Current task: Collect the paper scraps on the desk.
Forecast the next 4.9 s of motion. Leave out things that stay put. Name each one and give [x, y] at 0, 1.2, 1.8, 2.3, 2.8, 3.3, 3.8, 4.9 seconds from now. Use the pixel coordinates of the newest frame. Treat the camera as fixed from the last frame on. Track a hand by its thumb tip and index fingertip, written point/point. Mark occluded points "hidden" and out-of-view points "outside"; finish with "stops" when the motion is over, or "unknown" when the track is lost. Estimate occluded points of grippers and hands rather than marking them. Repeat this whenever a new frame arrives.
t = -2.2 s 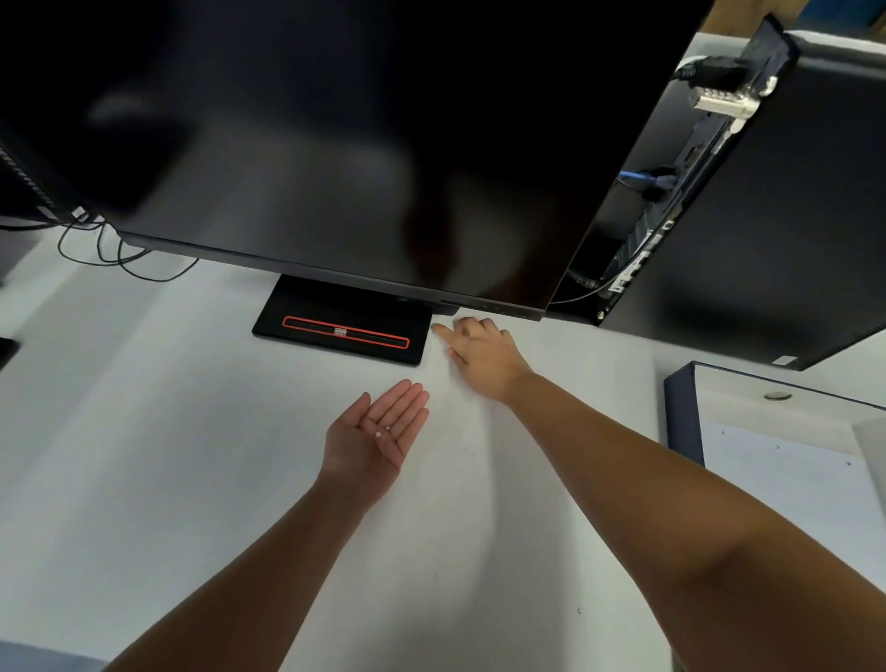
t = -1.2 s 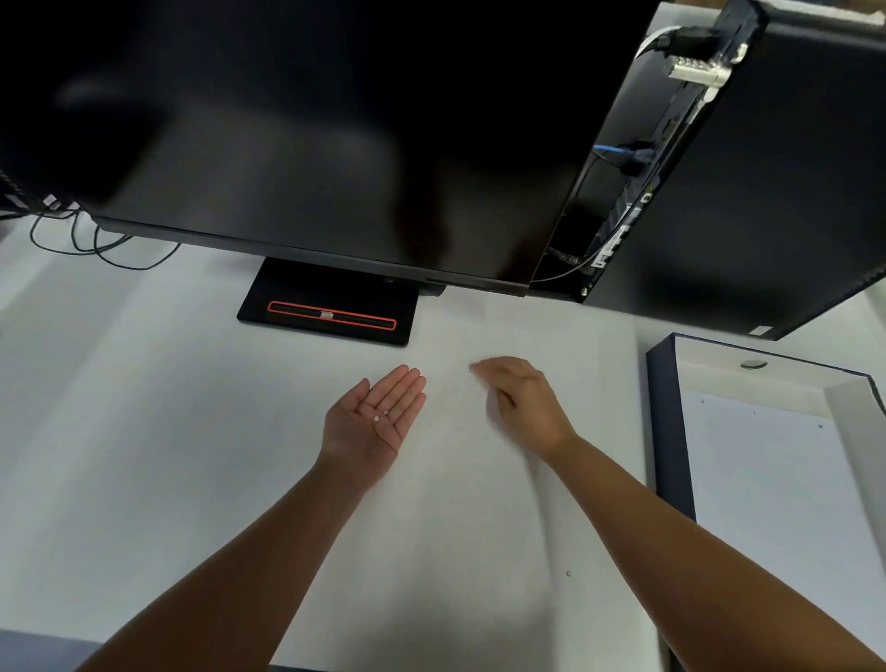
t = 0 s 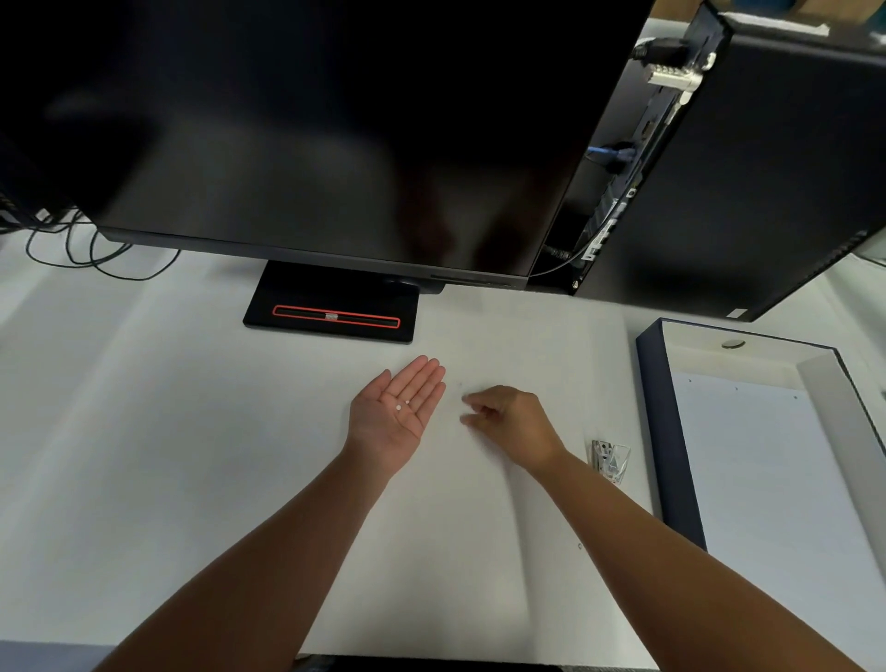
small white paper scraps: [401, 405] [410, 409] [392, 407] [391, 407] [392, 406] [395, 415] [407, 422] [381, 432]
left hand: [394, 376]/[429, 365] [403, 380]/[437, 369] [387, 377]/[423, 367] [386, 376]/[423, 366] [387, 375]/[424, 364] [389, 384]/[427, 376] [399, 392]/[438, 384] [379, 399]/[417, 391]
right hand: [466, 417]/[465, 403] [432, 400]/[413, 403] [498, 385]/[476, 384] [493, 402]/[470, 387] [507, 409]/[502, 421] [496, 399]/[484, 406] [441, 398]/[415, 398] [495, 421]/[484, 423]

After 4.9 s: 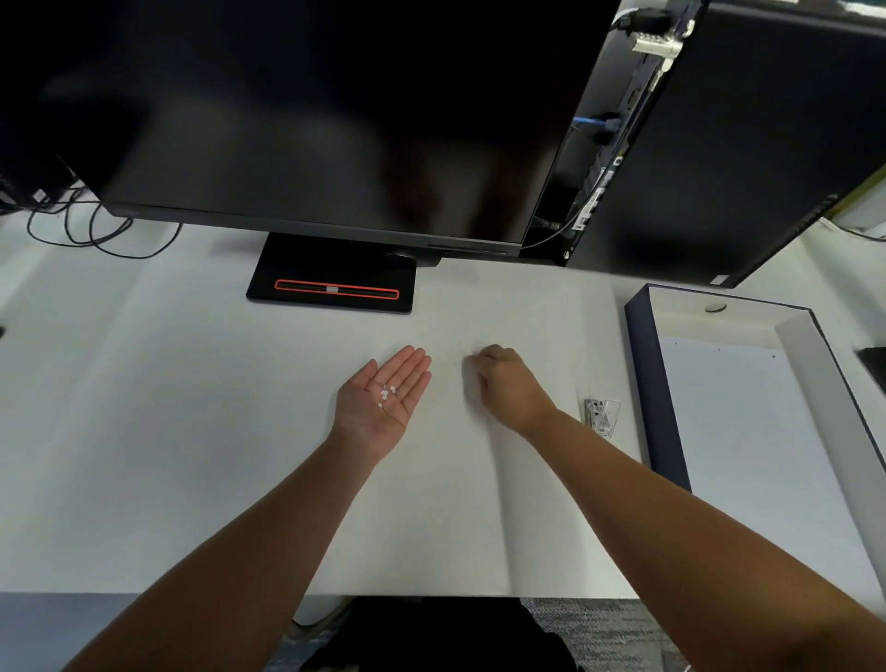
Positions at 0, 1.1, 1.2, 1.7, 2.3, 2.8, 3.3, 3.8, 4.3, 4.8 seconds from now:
small white paper scraps: [385, 395] [393, 393] [400, 392] [403, 394] [374, 389] [377, 388] [377, 387] [384, 371] [388, 361] [391, 357]
left hand: [382, 364]/[419, 355] [387, 365]/[424, 357] [391, 365]/[428, 357] [398, 365]/[425, 363] [370, 356]/[407, 345] [372, 355]/[408, 342] [371, 356]/[408, 342] [380, 340]/[415, 326] [383, 328]/[416, 314] [384, 327]/[420, 311]
right hand: [493, 383]/[482, 386] [475, 372]/[467, 374] [459, 366]/[453, 367] [422, 381]/[399, 381] [498, 368]/[478, 367] [491, 376]/[466, 362] [484, 356]/[450, 336] [485, 328]/[462, 312] [471, 321]/[452, 304] [460, 322]/[459, 328]

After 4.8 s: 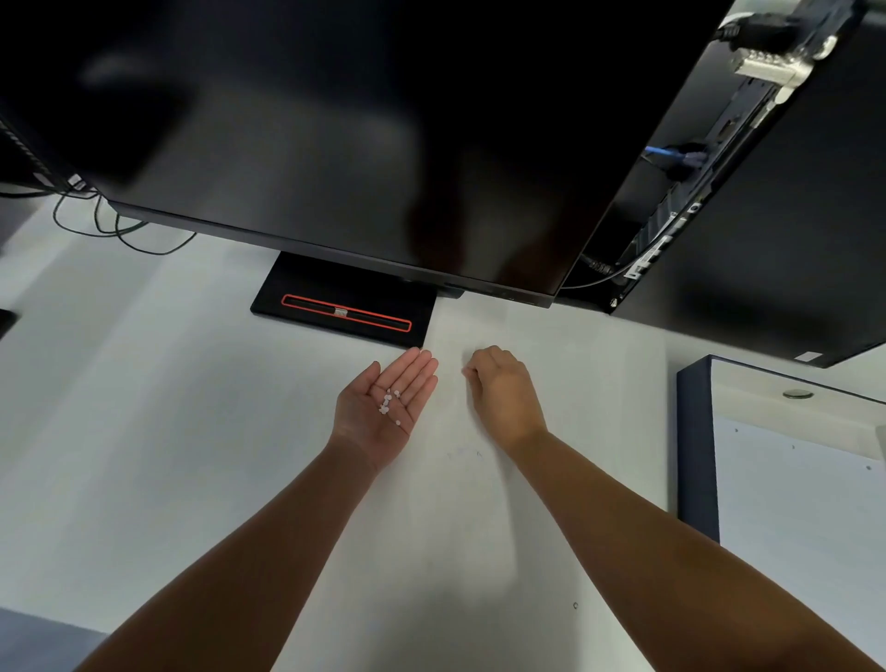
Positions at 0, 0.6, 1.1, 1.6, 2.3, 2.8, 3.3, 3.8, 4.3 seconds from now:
small white paper scraps: [388, 403] [397, 407] [377, 408] [361, 409] [367, 413] [382, 430] [373, 448] [363, 456] [366, 454]
left hand: [386, 366]/[427, 356] [396, 370]/[436, 361] [379, 370]/[417, 359] [371, 370]/[402, 359] [376, 379]/[412, 363] [391, 389]/[428, 385] [383, 403]/[424, 405] [373, 413]/[415, 410] [372, 414]/[413, 408]
right hand: [474, 369]/[472, 374] [440, 376]/[419, 377] [496, 380]/[489, 363] [463, 380]/[468, 342] [480, 411]/[476, 374] [495, 467]/[513, 413] [496, 537]/[518, 464] [469, 501]/[505, 441] [479, 486]/[474, 448]

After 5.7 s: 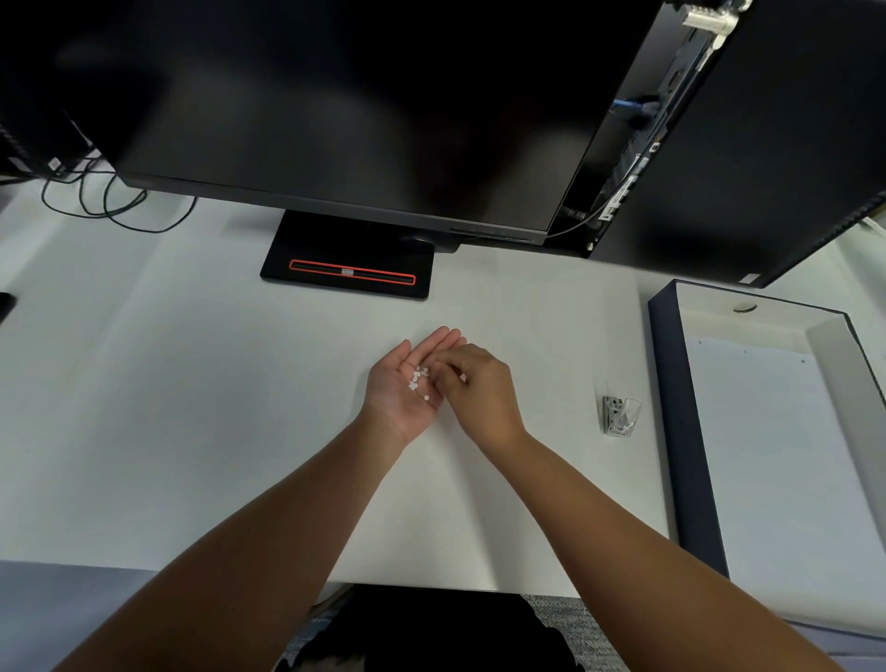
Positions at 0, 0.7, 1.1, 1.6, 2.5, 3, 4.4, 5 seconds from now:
small white paper scraps: [418, 380] [399, 379] [397, 379] [403, 380] [415, 377] [385, 371] stops
left hand: [412, 349]/[451, 339] [395, 348]/[434, 339] [394, 346]/[431, 336] [399, 349]/[435, 339] [406, 348]/[443, 339] [377, 339]/[414, 329] [375, 334]/[411, 320] [374, 334]/[410, 320]
right hand: [444, 370]/[430, 376] [506, 394]/[488, 383] [475, 394]/[474, 377] [481, 384]/[471, 387] [432, 362]/[429, 368] [476, 346]/[461, 341] [498, 372]/[466, 369] [494, 377]/[462, 364]

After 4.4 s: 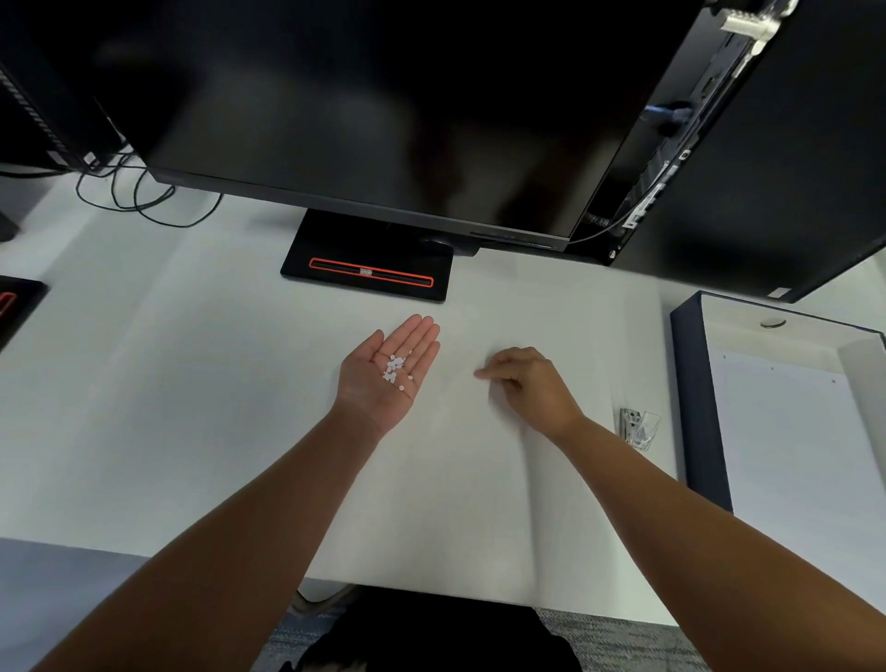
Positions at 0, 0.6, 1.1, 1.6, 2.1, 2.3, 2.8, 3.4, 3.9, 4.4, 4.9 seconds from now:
small white paper scraps: [395, 370] [395, 369] [404, 371] [409, 373] [414, 375] [416, 375] [415, 383] [427, 387] [415, 380] stops
left hand: [391, 335]/[428, 322] [390, 335]/[427, 322] [401, 337]/[439, 326] [406, 339]/[444, 329] [411, 341]/[449, 331] [414, 339]/[451, 331] [412, 352]/[449, 344] [421, 355]/[459, 342] [412, 349]/[450, 338] stops
right hand: [513, 379]/[481, 374] [509, 383]/[477, 369] [512, 398]/[477, 385] [524, 373]/[484, 351] [481, 399]/[479, 377] [481, 394]/[475, 391] [490, 384]/[481, 390] [451, 371]/[429, 377] [515, 391]/[492, 379] [480, 404]/[472, 384] [482, 394]/[475, 400]

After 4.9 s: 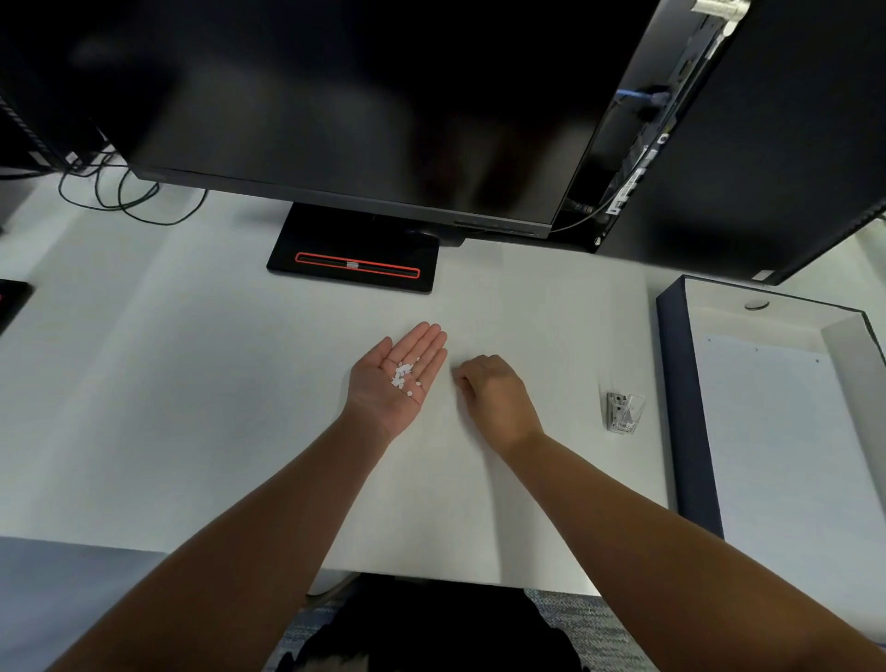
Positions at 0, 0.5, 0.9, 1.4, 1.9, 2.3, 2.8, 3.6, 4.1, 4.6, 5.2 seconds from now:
small white paper scraps: [403, 376] [402, 375] [412, 379] [413, 378] [384, 368] [386, 364] [385, 364] [398, 368] [403, 369] [407, 372] [421, 377]
left hand: [400, 341]/[437, 330] [398, 342]/[434, 330] [409, 346]/[447, 334] [411, 341]/[449, 332] [383, 333]/[419, 321] [384, 329]/[420, 317] [383, 330]/[417, 319] [396, 334]/[432, 324] [400, 335]/[436, 324] [406, 339]/[442, 329] [416, 344]/[452, 335]
right hand: [469, 382]/[463, 389] [474, 373]/[464, 378] [434, 374]/[427, 388] [442, 370]/[435, 374] [506, 393]/[534, 356] [482, 396]/[505, 347] [468, 361]/[485, 323] [503, 356]/[491, 355] [511, 346]/[501, 352] [506, 355]/[500, 363] [461, 353]/[452, 361]

